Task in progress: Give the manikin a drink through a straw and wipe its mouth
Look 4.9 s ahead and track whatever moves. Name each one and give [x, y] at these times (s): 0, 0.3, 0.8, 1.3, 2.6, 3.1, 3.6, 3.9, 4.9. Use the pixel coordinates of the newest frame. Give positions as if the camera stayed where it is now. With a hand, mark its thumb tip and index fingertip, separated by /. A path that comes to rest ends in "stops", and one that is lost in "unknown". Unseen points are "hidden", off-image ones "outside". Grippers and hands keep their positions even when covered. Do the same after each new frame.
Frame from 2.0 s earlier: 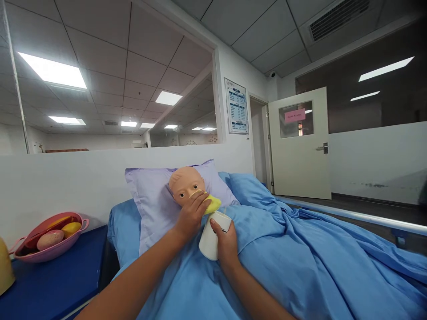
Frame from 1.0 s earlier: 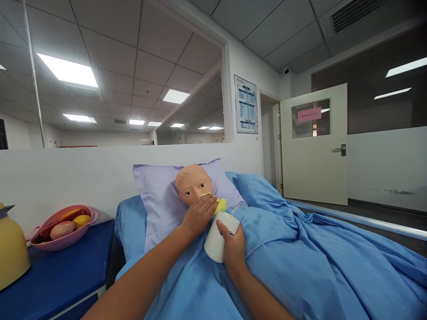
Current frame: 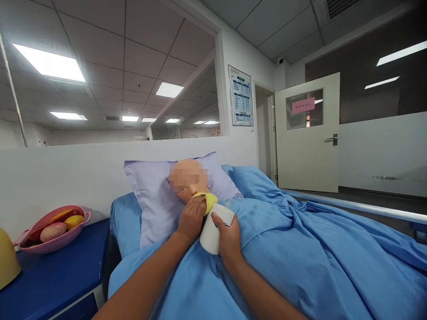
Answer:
white cup with straw: [216, 228] [214, 228] [215, 229] [214, 231] [214, 231] [213, 232] [212, 230] [210, 233] [124, 242]
yellow cloth: [207, 201] [201, 208] [213, 196] [209, 199] [210, 198] [206, 199] [197, 215] [178, 218] [44, 274]
left hand: [205, 208]/[208, 200] [198, 215]/[203, 207] [209, 204]/[215, 195] [204, 208]/[207, 199] [205, 207]/[210, 196] [202, 210]/[206, 198] [193, 223]/[197, 214] [168, 226]/[176, 216] [46, 282]/[57, 266]
right hand: [213, 211]/[220, 211] [212, 212]/[219, 212] [212, 212]/[218, 211] [209, 214]/[216, 212] [210, 214]/[217, 211] [209, 214]/[216, 212] [207, 214]/[214, 211] [203, 219]/[211, 212] [119, 233]/[131, 228]

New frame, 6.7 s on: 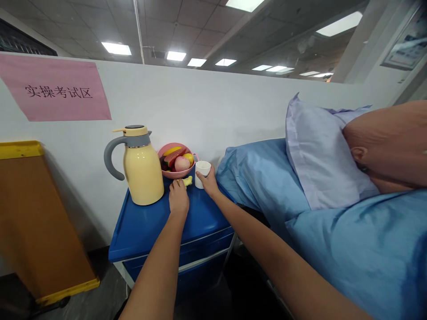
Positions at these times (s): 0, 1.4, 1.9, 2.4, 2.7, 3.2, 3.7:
left hand: [181, 189]/[181, 180] [189, 192]/[184, 182] [188, 194]/[184, 183] stops

